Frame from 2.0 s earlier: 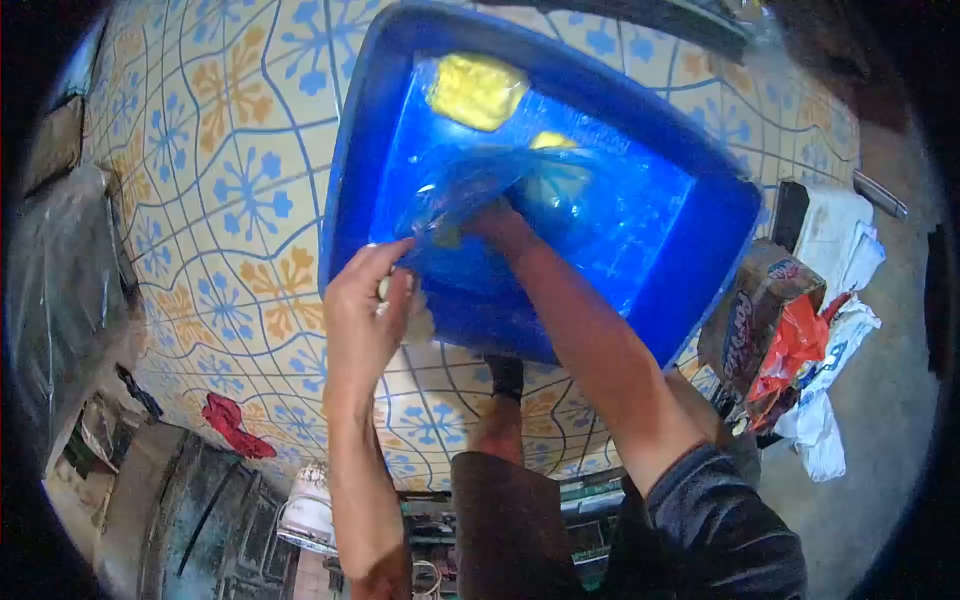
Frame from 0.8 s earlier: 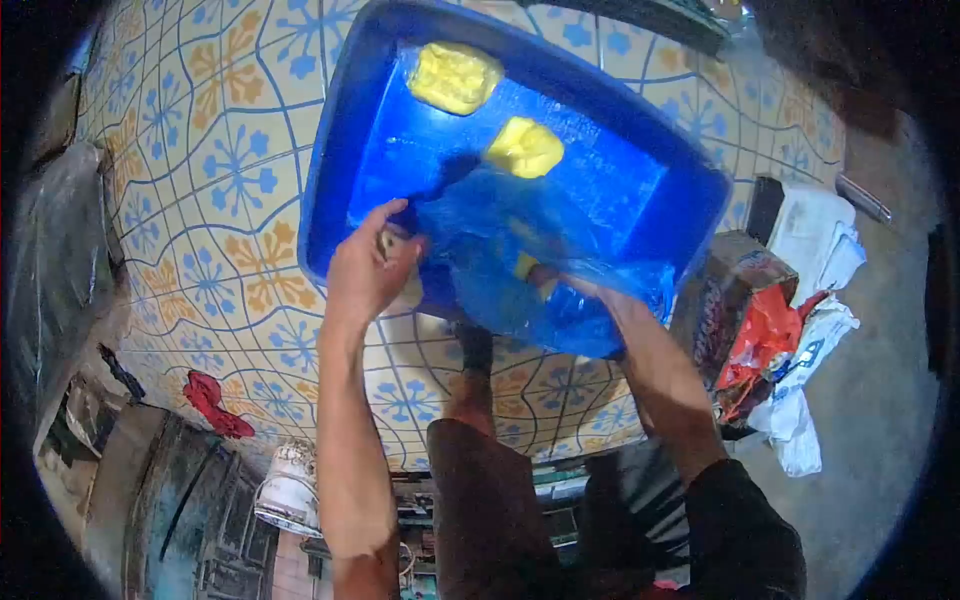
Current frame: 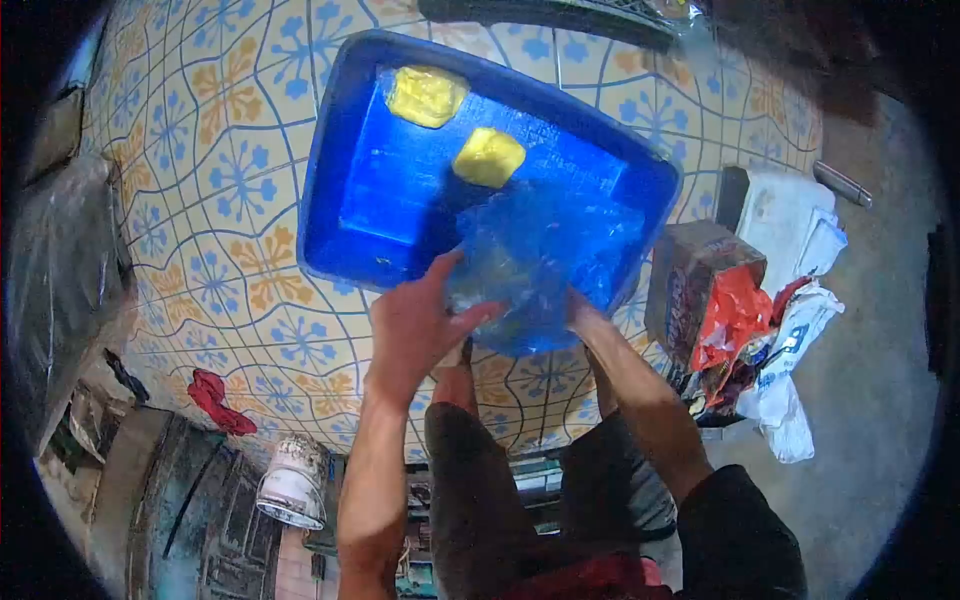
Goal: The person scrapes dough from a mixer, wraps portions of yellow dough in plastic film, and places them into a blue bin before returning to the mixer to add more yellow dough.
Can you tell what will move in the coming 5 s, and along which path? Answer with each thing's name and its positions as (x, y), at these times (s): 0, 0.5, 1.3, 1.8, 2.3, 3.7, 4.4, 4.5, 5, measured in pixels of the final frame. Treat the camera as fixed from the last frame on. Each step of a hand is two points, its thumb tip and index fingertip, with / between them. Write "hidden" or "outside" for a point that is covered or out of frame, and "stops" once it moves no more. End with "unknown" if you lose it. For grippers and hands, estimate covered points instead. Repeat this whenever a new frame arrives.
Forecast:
blue plastic bag: (540, 267) (520, 287) (477, 362) (480, 372) (570, 353) (816, 282) stops
yellow dough block: (502, 285) (519, 302) (489, 208) (418, 208) stops
small pale dough lump: (428, 322) (430, 330) (388, 419) (466, 424) (620, 419) (711, 391) (746, 419) (753, 415) (762, 424)
cardboard box with red plastic liner: (711, 300) (711, 300) (711, 300) (711, 300) (711, 300) (715, 286) (810, 248) (822, 262) (819, 259)
left hand: (473, 300)/(452, 260) (430, 288)/(421, 279) (379, 401)/(376, 394) (401, 397)/(400, 385) (631, 371)/(642, 359) (720, 356)/(703, 366) (757, 392)/(741, 386) (767, 384)/(747, 383) (773, 405)/(760, 387)
right hand: (527, 300)/(522, 278) (538, 320)/(526, 290) (491, 231)/(491, 205) (429, 292)/(422, 271) (662, 418)/(657, 340) (705, 349)/(701, 341) (793, 331)/(787, 319) (801, 341)/(794, 331) (806, 326)/(793, 324)

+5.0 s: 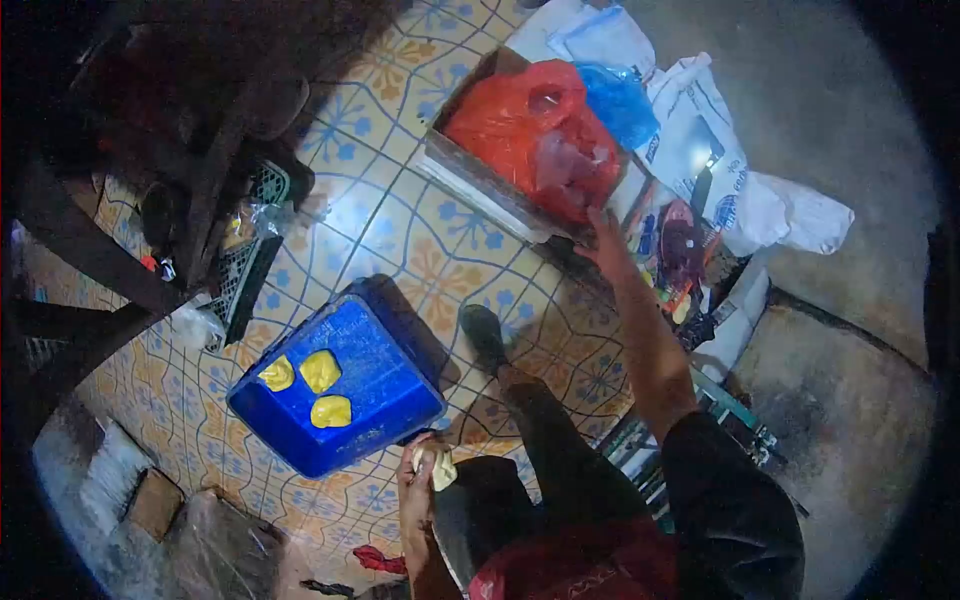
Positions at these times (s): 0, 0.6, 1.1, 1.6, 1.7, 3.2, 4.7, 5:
small pale dough lump: (441, 468) (441, 522) outside (428, 578) (412, 533) hidden (691, 587) (690, 588)
left hand: (429, 453)/(428, 437) (442, 525)/(412, 500) outside/(414, 587) (425, 581)/(420, 563) (420, 541)/(400, 515) (653, 577)/(643, 569) (782, 502)/(784, 487) (783, 501)/(785, 485)
right hand: (596, 210)/(603, 209) (435, 531)/(432, 513) outside outside/(494, 592) (533, 587)/(542, 562) (601, 547)/(597, 544) (694, 590)/(685, 589) (693, 589)/(685, 588)

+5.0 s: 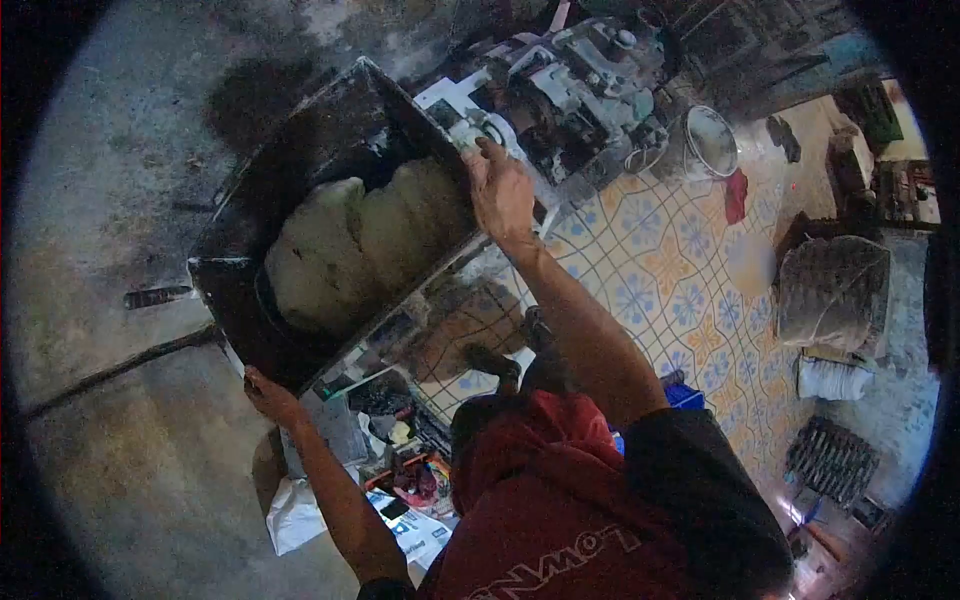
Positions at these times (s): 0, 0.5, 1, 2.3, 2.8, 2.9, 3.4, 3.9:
right hand: (469, 155)/(482, 145) (477, 154)/(490, 148) (479, 148)/(487, 148) (474, 151)/(489, 146) (476, 148)/(487, 145) (473, 149)/(482, 144) (469, 154)/(485, 136) (369, 172)/(372, 161)

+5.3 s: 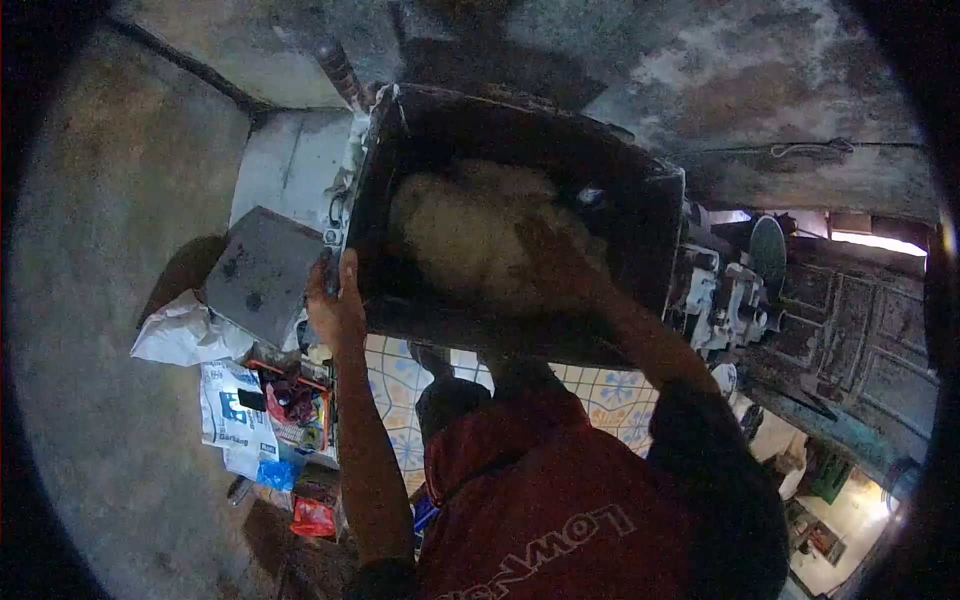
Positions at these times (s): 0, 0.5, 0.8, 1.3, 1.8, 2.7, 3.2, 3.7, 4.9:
right hand: (519, 269)/(524, 228) (651, 258)/(654, 254) (651, 279)/(651, 264) (601, 285)/(608, 271) (545, 275)/(550, 241) (531, 244)/(518, 234) (551, 298)/(538, 283) (599, 256)/(598, 243) (525, 295)/(513, 284)

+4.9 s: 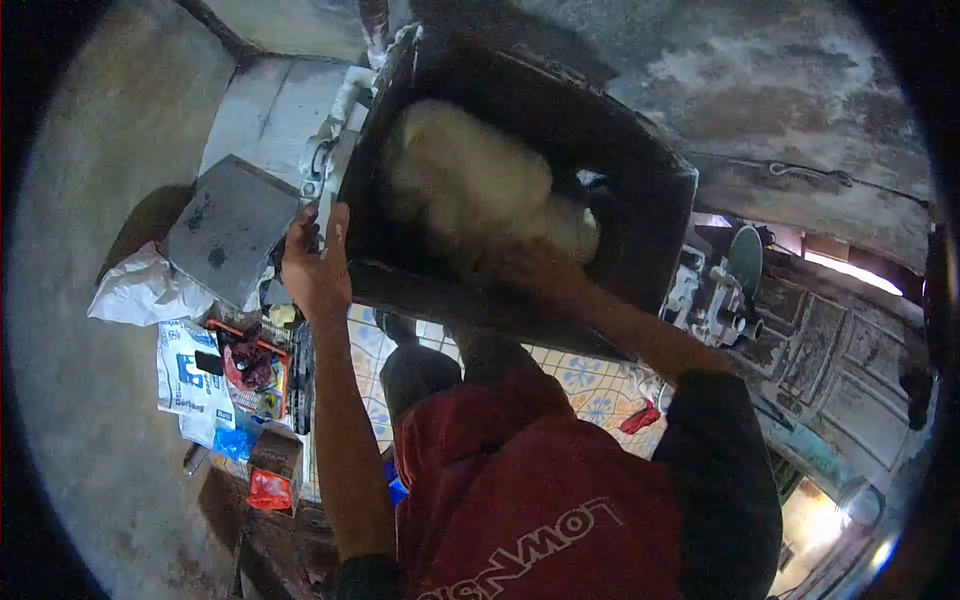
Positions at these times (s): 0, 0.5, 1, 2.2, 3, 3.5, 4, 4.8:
large pale dough mass: (483, 190) (479, 216) (482, 207) (487, 225) (507, 213) (485, 209) (492, 208) (501, 213)
right hand: (521, 273)/(509, 259) (549, 196)/(538, 184) (598, 246)/(599, 220) (546, 232)/(528, 211) (596, 266)/(601, 258) (566, 277)/(569, 266) (586, 252)/(591, 239) (581, 207)/(586, 200)

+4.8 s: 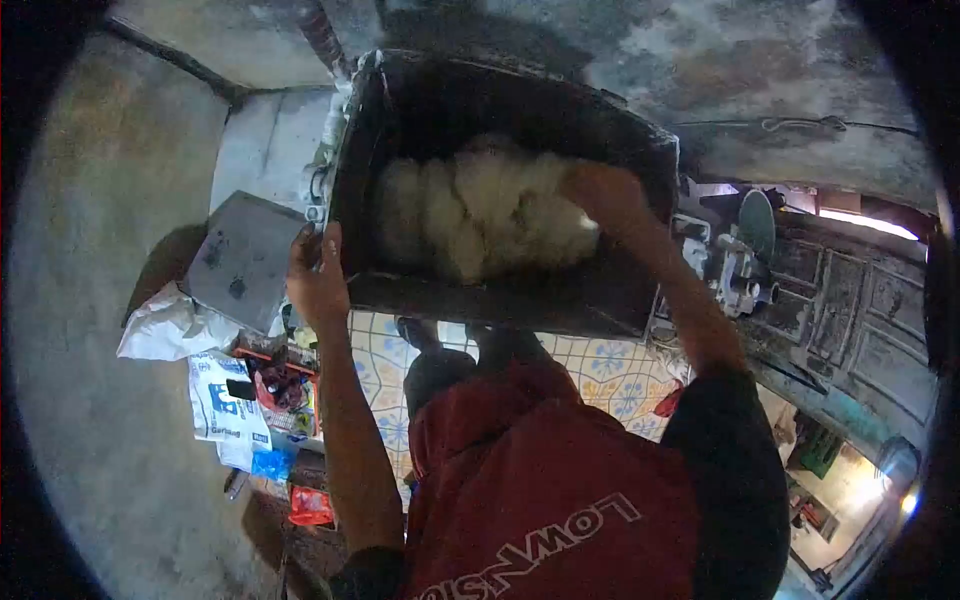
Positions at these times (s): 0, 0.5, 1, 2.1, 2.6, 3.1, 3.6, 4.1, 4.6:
large pale dough mass: (483, 210) (474, 196) (489, 205) (513, 205) (513, 205) (489, 204) (493, 209) (484, 204) (485, 200)
right hand: (560, 192)/(566, 185) (505, 275)/(488, 263) (550, 224)/(545, 203) (564, 189)/(590, 142) (623, 206)/(624, 187) (523, 241)/(520, 208) (614, 230)/(614, 220) (498, 251)/(479, 239) (571, 249)/(557, 219)

